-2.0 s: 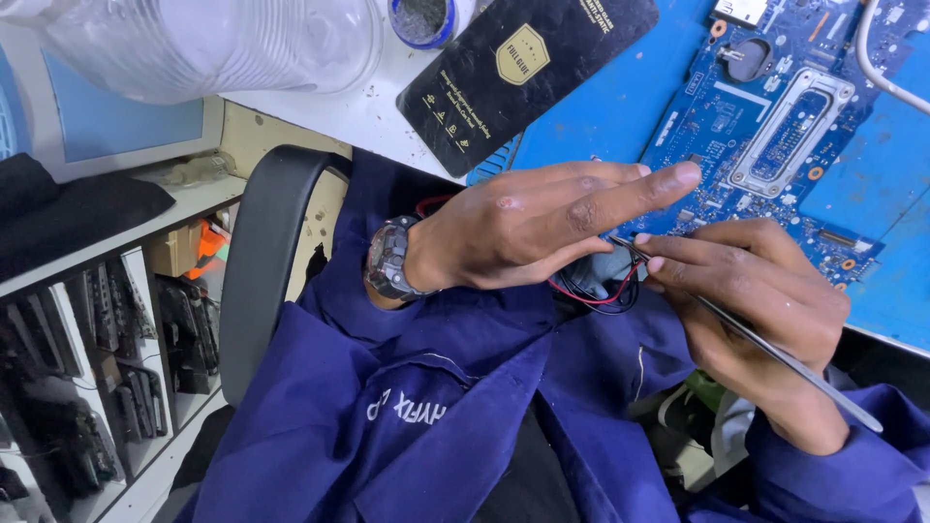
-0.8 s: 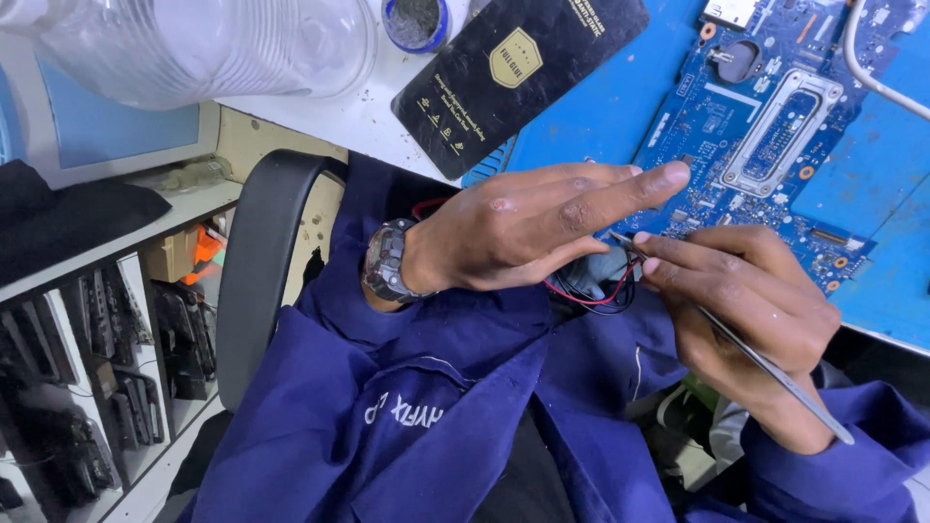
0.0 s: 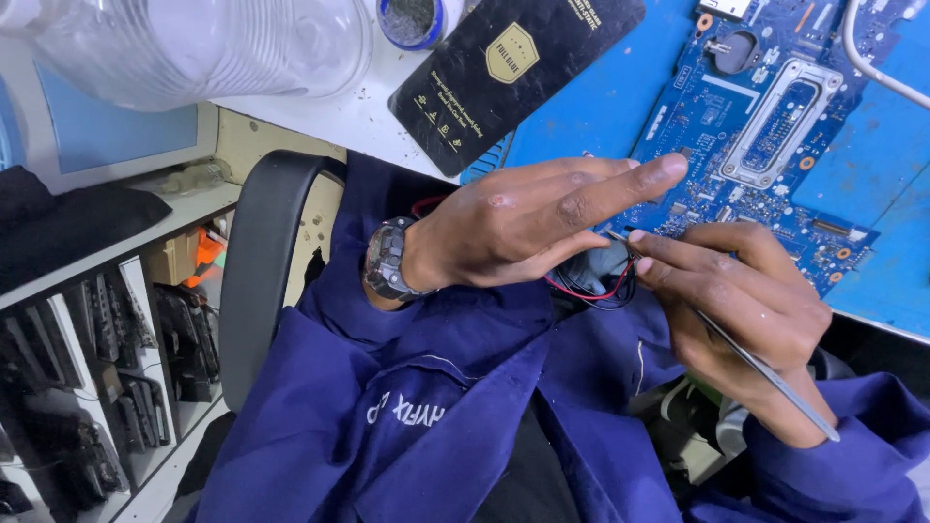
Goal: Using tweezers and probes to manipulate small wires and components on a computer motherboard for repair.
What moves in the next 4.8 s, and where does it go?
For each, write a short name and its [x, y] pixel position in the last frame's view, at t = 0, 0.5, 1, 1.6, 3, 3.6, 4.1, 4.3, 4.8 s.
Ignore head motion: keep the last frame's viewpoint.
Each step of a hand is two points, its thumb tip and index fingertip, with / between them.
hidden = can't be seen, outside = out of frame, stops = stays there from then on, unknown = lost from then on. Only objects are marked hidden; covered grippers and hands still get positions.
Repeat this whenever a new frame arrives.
right hand: [662, 261]/[640, 277] [655, 265]/[636, 281] [672, 267]/[643, 277] [686, 265]/[656, 268] [673, 270]/[649, 271] [676, 263]/[651, 268] [676, 269]/[651, 266] stops

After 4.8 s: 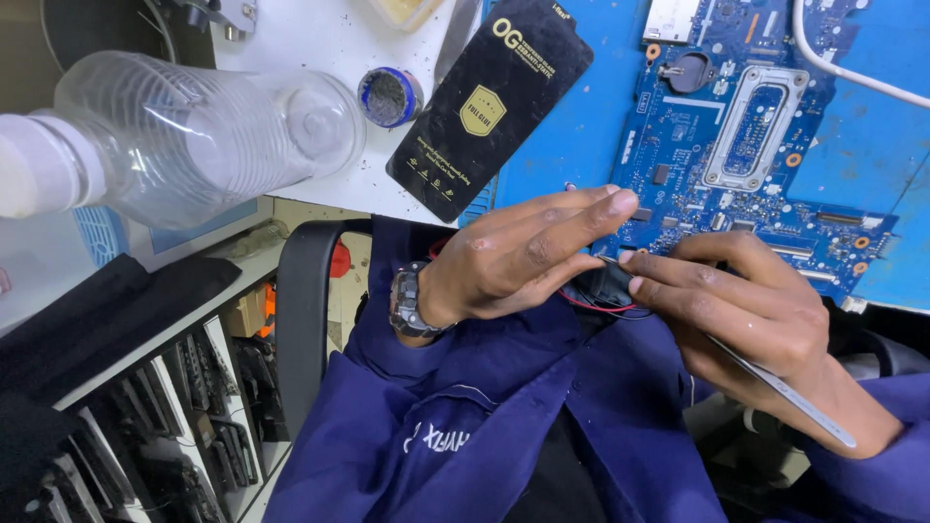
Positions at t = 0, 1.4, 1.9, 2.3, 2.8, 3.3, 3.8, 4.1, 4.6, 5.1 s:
left hand: [606, 260]/[607, 213] [603, 256]/[604, 210] [604, 254]/[604, 211] [603, 256]/[604, 210] [603, 257]/[601, 213] [602, 258]/[603, 213] [590, 248]/[605, 224] [604, 261]/[601, 218] [593, 270]/[585, 225] [597, 258]/[603, 216]

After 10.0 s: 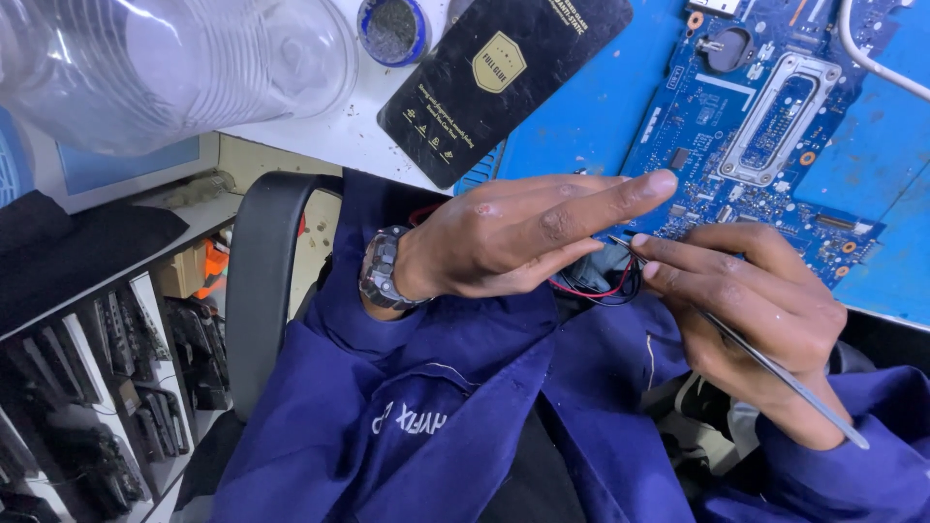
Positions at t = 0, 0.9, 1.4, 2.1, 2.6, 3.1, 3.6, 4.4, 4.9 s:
long metal tweezers: [738, 340] [737, 339] [738, 340] [731, 338] [741, 336] [742, 334] [742, 335] [781, 340] [750, 348]
left hand: [606, 238]/[636, 204] [608, 236]/[634, 203] [608, 240]/[635, 199] [610, 241]/[634, 201] [608, 237]/[638, 187] [605, 234]/[640, 188] [607, 241]/[638, 190] [604, 243]/[641, 189] [618, 290]/[653, 214]
right hand: [672, 282]/[644, 281] [665, 280]/[642, 281] [671, 278]/[644, 280] [665, 276]/[638, 277] [654, 279]/[640, 277] [655, 276]/[637, 274] [661, 280]/[634, 274] [685, 289]/[670, 274] [637, 295]/[647, 291]

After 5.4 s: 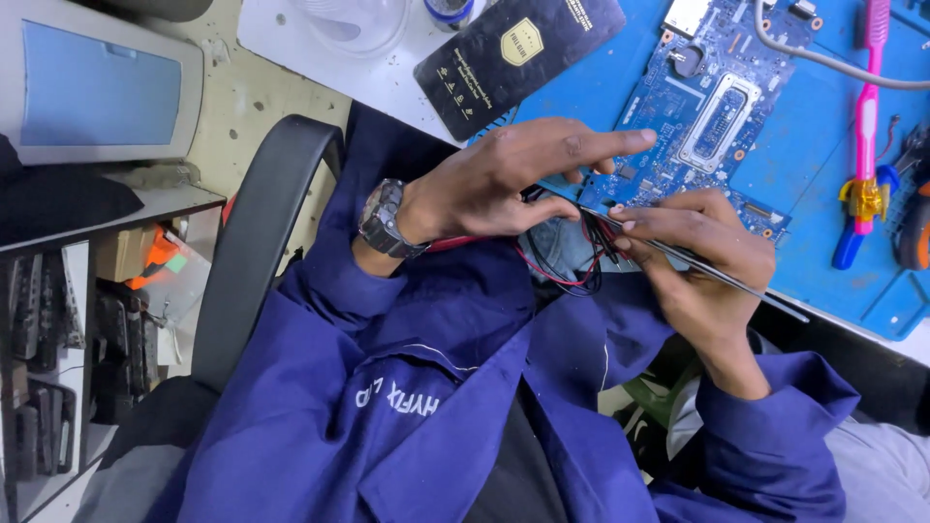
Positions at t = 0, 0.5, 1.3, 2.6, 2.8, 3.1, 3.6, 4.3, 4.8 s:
long metal tweezers: [695, 263] [717, 287] [749, 222] [695, 225] [692, 223] [692, 217] [707, 201] [712, 174] [709, 166]
left hand: [596, 215]/[636, 148] [614, 197]/[653, 151] [625, 197]/[646, 185] [580, 182]/[617, 135] [582, 175]/[616, 130] [582, 160]/[616, 128] [589, 159]/[615, 125] [583, 160]/[610, 122] [580, 147]/[615, 118]
right hand: [616, 232]/[627, 227] [669, 242]/[652, 234] [687, 212]/[685, 180] [638, 199]/[631, 198] [638, 197]/[630, 198] [637, 192]/[632, 192] [637, 210]/[643, 194] [633, 195]/[635, 176] [629, 184]/[630, 169]

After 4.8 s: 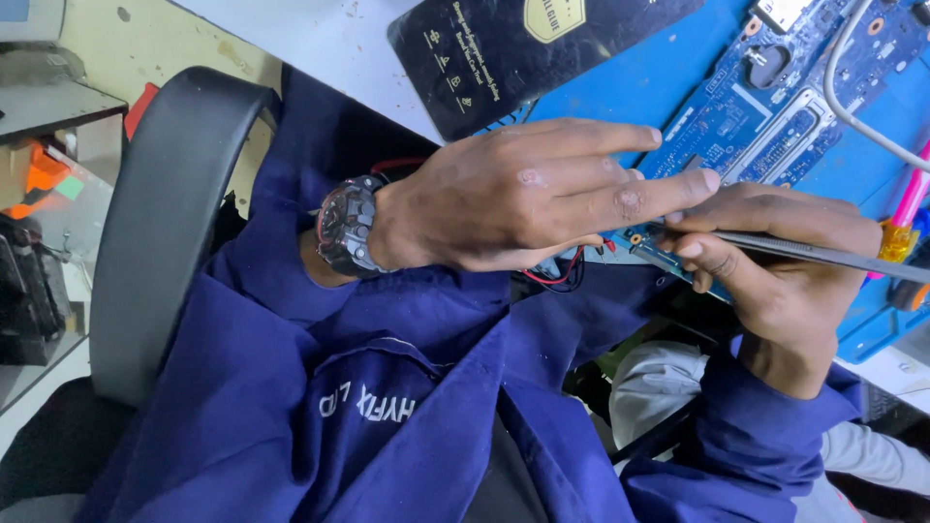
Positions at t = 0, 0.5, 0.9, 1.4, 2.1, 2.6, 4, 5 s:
right hand: [678, 247]/[678, 219] [674, 254]/[673, 226] [670, 252]/[670, 231] [674, 251]/[671, 224] [670, 255]/[672, 236] [683, 246]/[677, 222] [678, 247]/[679, 228] [667, 253]/[665, 239]

